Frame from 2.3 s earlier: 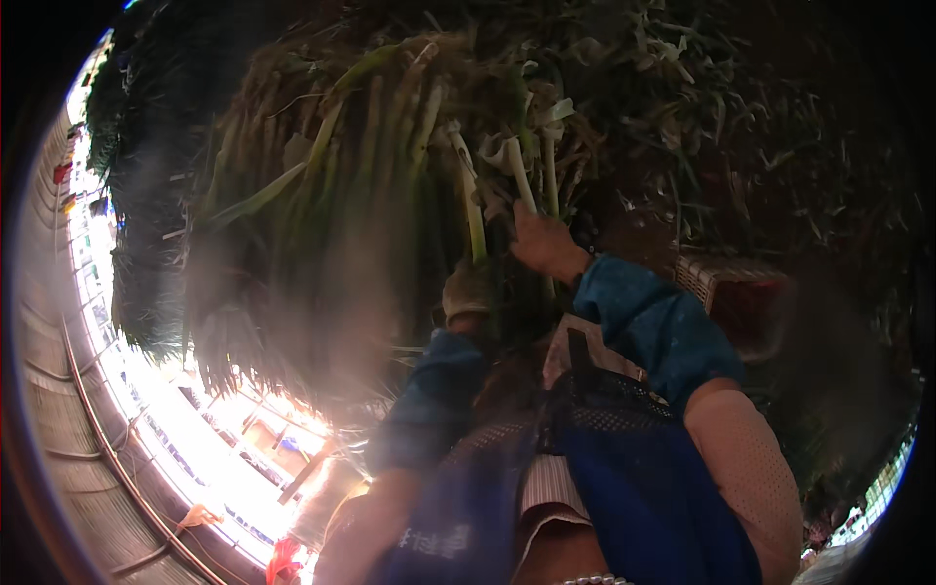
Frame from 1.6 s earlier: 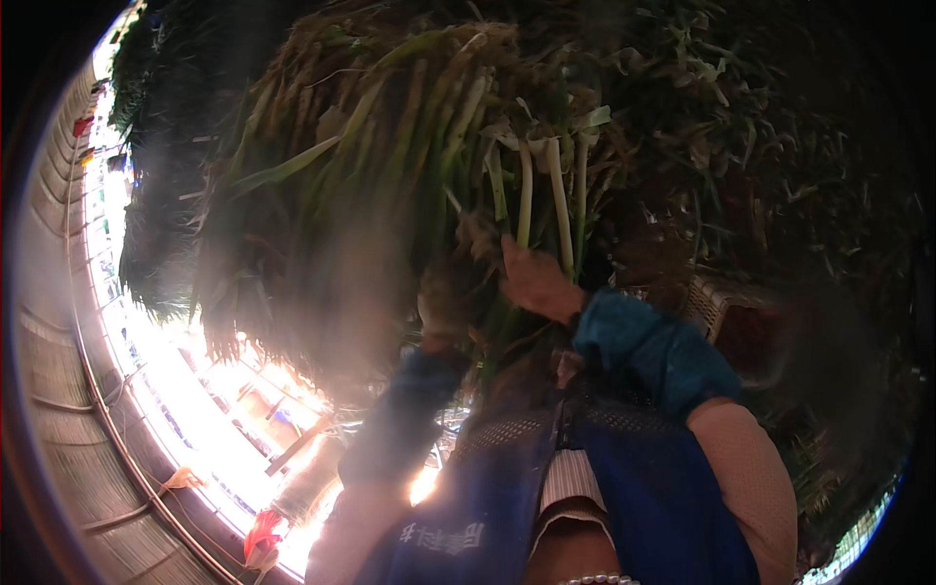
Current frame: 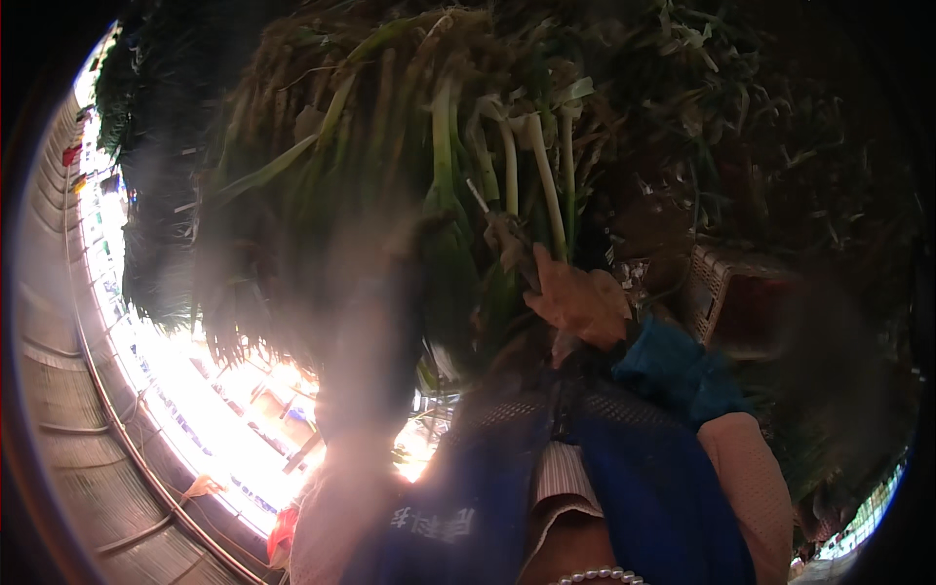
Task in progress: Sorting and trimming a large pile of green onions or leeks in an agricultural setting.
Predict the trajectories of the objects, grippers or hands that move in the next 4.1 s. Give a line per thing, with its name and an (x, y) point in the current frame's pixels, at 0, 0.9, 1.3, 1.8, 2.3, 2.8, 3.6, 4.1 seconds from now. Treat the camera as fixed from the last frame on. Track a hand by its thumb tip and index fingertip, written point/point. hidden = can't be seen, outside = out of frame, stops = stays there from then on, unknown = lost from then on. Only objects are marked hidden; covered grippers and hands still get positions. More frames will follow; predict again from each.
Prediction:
small trimming tool with metal tip: (505, 234) (499, 230) (520, 207) (503, 197) (500, 193) (510, 195) (509, 214) (508, 219)
thick green onion: (443, 164) (443, 164) (472, 147) (466, 219) (468, 225) (505, 157) (513, 168) (513, 168)
thin curved green onion: hidden hidden hidden hidden hidden hidden (470, 150) (474, 195)
left hand: (453, 208)/(458, 205) (386, 70)/(381, 41) (457, 183)/(441, 178) (475, 258)/(473, 261) (478, 266)/(486, 266) (522, 216)/(513, 216) (488, 184)/(478, 183) (483, 250)/(482, 248)
right hand: (541, 296)/(540, 265) (531, 286)/(540, 238) (518, 267)/(529, 220) (518, 246)/(520, 200) (517, 229)/(523, 191) (540, 231)/(548, 195) (531, 269)/(530, 250) (532, 267)/(537, 231)

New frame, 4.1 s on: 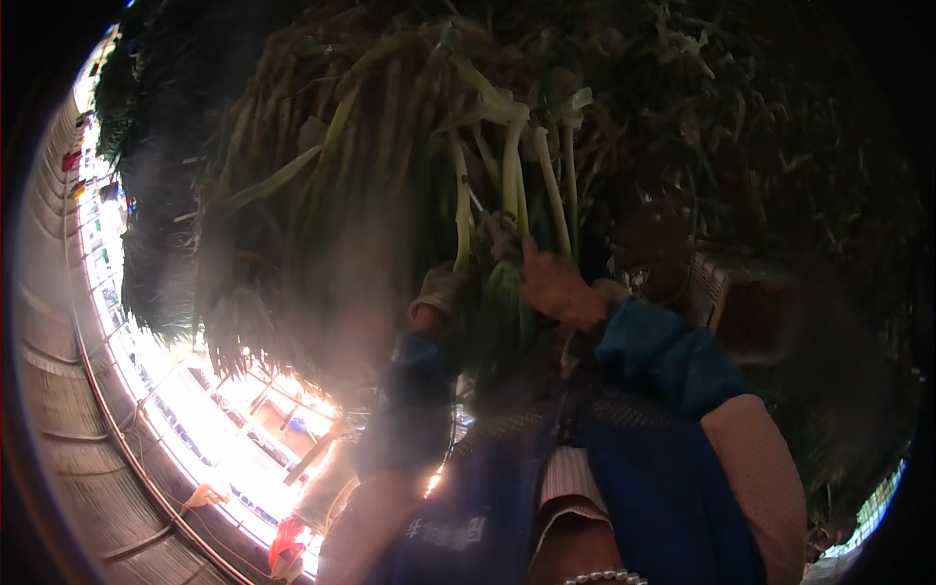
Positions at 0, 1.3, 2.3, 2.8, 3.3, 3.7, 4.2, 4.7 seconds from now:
small trimming tool with metal tip: (499, 234) (503, 221) (489, 214) (469, 262) (483, 281) (481, 253) (465, 222) (433, 207)
green onion with ragged pale tip: hidden hidden (400, 126) (407, 160) (421, 186) (419, 168) (424, 224) (407, 232)
left hand: (475, 266)/(473, 263) (486, 285)/(485, 282) (404, 187)/(392, 172) (414, 196)/(407, 182) (404, 201)/(393, 193) (437, 216)/(421, 212) (457, 269)/(444, 263) (462, 292)/(444, 289)
right hand: (525, 280)/(528, 244) (532, 260)/(540, 221) (513, 272)/(517, 222) (510, 318)/(513, 262) (527, 322)/(516, 267) (519, 300)/(520, 252) (509, 278)/(499, 237) (467, 240)/(465, 200)

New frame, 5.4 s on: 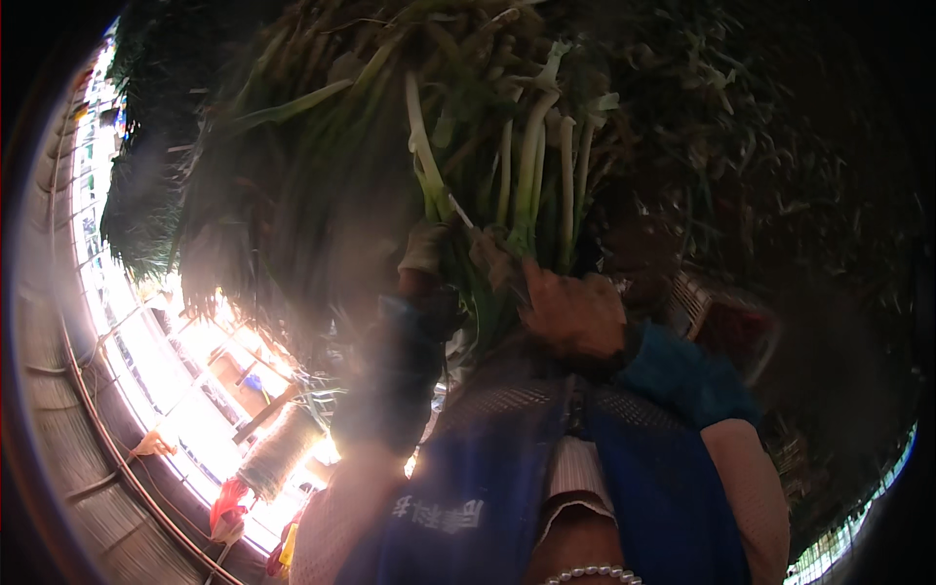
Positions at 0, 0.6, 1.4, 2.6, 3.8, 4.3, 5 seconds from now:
small trimming tool with metal tip: (488, 254) (522, 231) (457, 212) (481, 217) (476, 139) (482, 158) (507, 148)
green onion with ragged pale tip: (424, 154) (280, 36) hidden outside stops
straight white-stemmed green onion: hidden (414, 130) (420, 196) (562, 160) stops
left hand: (450, 214)/(457, 215) (326, 69)/(311, 70) (455, 243)/(433, 248) (466, 206)/(429, 184) (456, 122)/(437, 111) (455, 115)/(445, 112) (482, 127)/(468, 121)
right hand: (519, 304)/(526, 263) (546, 284)/(548, 242) (489, 259)/(497, 208) (513, 245)/(508, 221) (498, 181)/(499, 146) (500, 209)/(511, 166) (514, 200)/(527, 163)

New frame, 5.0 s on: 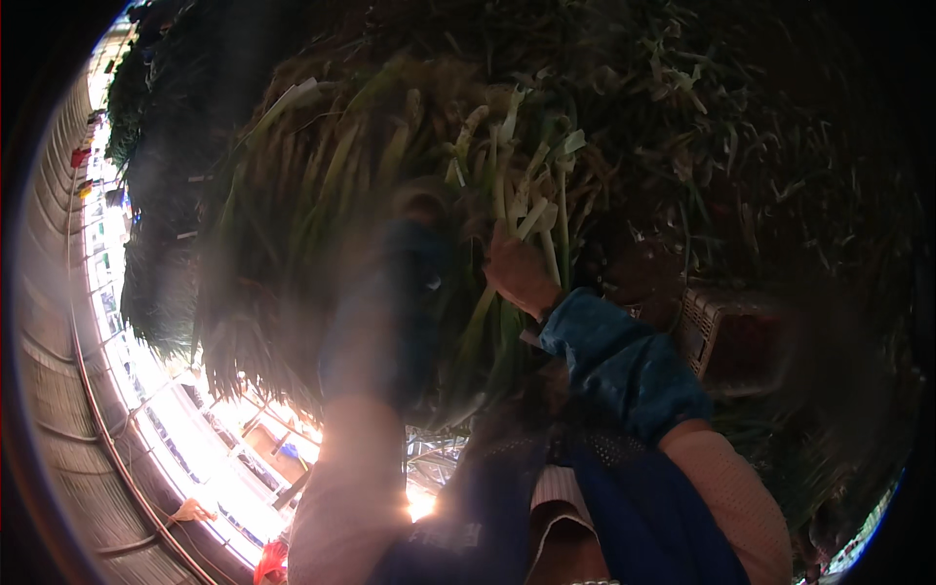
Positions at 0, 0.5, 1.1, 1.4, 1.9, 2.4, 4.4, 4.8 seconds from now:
small trimming tool with metal tip: (477, 216) (499, 220) (469, 258) (476, 228) (449, 279) hidden (488, 196) (482, 224)
curved white-stemmed green onion: (398, 149) (457, 172) (431, 251) (438, 254) (401, 198) (482, 248) (458, 216) (458, 216)
pale-stemmed green onion: hidden hidden hidden hidden hidden hidden (487, 243) (461, 248)
left hand: (454, 196)/(441, 191) (447, 204)/(431, 201) (464, 283)/(446, 281) (463, 284)/(452, 287) (460, 249)/(446, 241) (521, 332)/(497, 312) (468, 241)/(454, 221) (472, 276)/(456, 264)
right hand: (492, 266)/(499, 227) (490, 276)/(500, 229) (494, 295)/(506, 259) (490, 275)/(500, 231) (506, 317)/(516, 268) (550, 278)/(555, 243) (498, 237)/(505, 199) (507, 255)/(504, 225)

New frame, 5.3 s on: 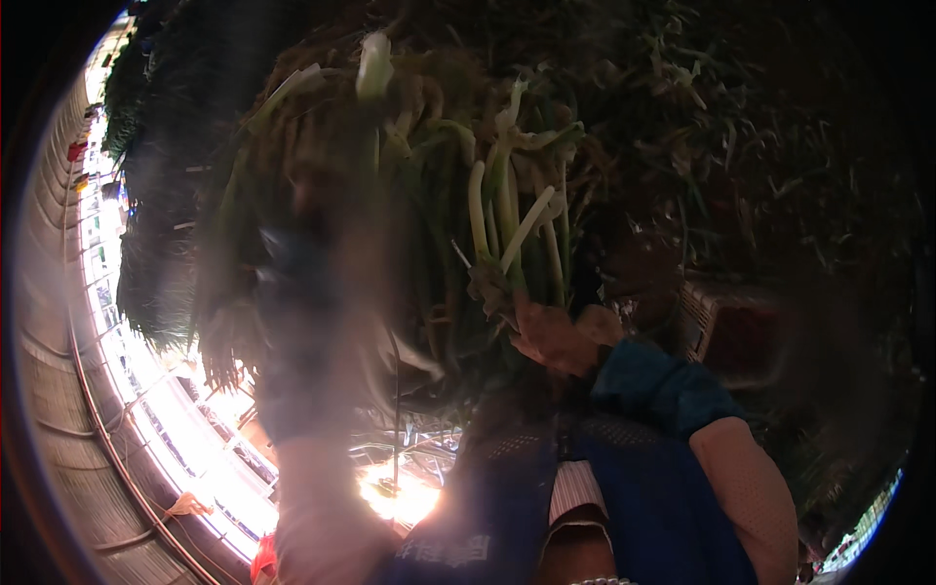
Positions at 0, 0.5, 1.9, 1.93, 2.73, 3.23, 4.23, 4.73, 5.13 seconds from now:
small trimming tool with metal tip: (488, 287) (525, 265) (502, 238) (498, 242) (472, 261) (470, 249) (454, 270) (445, 274) (424, 242)
pale-stemmed green onion: (373, 80) (483, 211) (476, 212) stops
long thick green onion: hidden hidden hidden hidden (385, 193) (385, 193) (388, 201) (395, 262) (398, 269)
left hand: (384, 186)/(368, 163) (508, 266)/(476, 244) (393, 250)/(356, 233) (384, 257)/(348, 240) (411, 277)/(406, 256) (353, 219)/(333, 202) (413, 225)/(408, 232) (429, 285)/(428, 288) (428, 315)/(430, 310)
right hand: (513, 327)/(514, 286) (550, 313)/(549, 276) (523, 287)/(528, 245) (518, 289)/(522, 247) (503, 302)/(498, 254) (484, 290)/(490, 244) (479, 319)/(478, 271) (478, 317)/(477, 265) (451, 285)/(451, 235)

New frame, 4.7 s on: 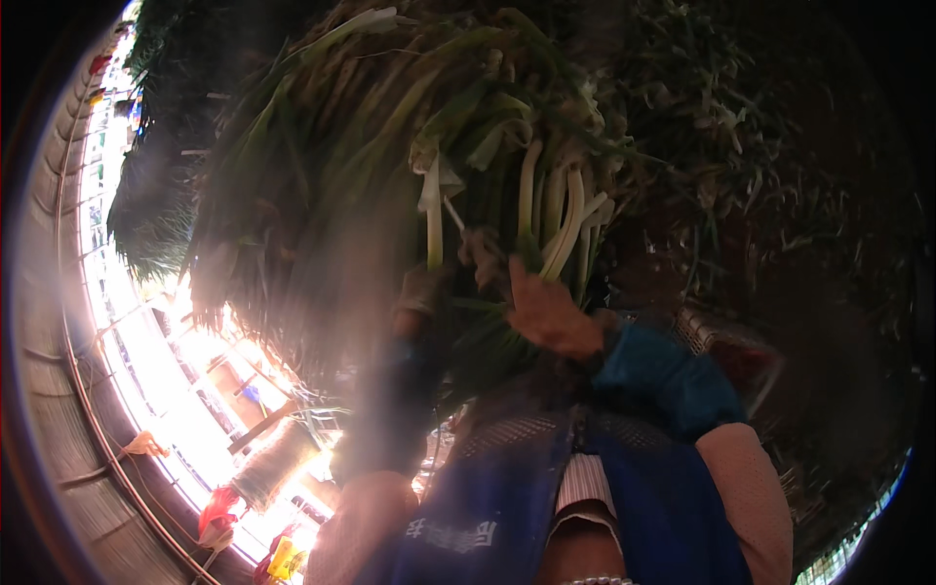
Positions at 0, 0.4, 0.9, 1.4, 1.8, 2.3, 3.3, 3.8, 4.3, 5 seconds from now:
small trimming tool with metal tip: (480, 253) (463, 216) (484, 270) (523, 255) (580, 255) (577, 219) (502, 300) (505, 246) (482, 254) (509, 228)
long thick green onion: (434, 231) (433, 239) (432, 266) (500, 222) (549, 220) (558, 217) stops
long slender green onion: hidden hidden hidden hidden hidden hidden (441, 200) (439, 191) (439, 205) (482, 181)
left hand: (453, 261)/(449, 264) (444, 292)/(445, 287) (460, 323)/(481, 313) (503, 283)/(508, 280) (539, 273)/(521, 272) (450, 202)/(444, 184) (451, 235)/(453, 235) (422, 213)/(405, 208) (451, 230)/(437, 234) (492, 247)/(477, 236)
right hand: (505, 304)/(514, 250) (482, 265)/(492, 215) (508, 310)/(518, 262) (532, 301)/(541, 262) (572, 298)/(597, 260) (565, 263)/(586, 221) (527, 340)/(532, 300) (522, 304)/(530, 259) (514, 305)/(513, 265) (524, 273)/(540, 229)

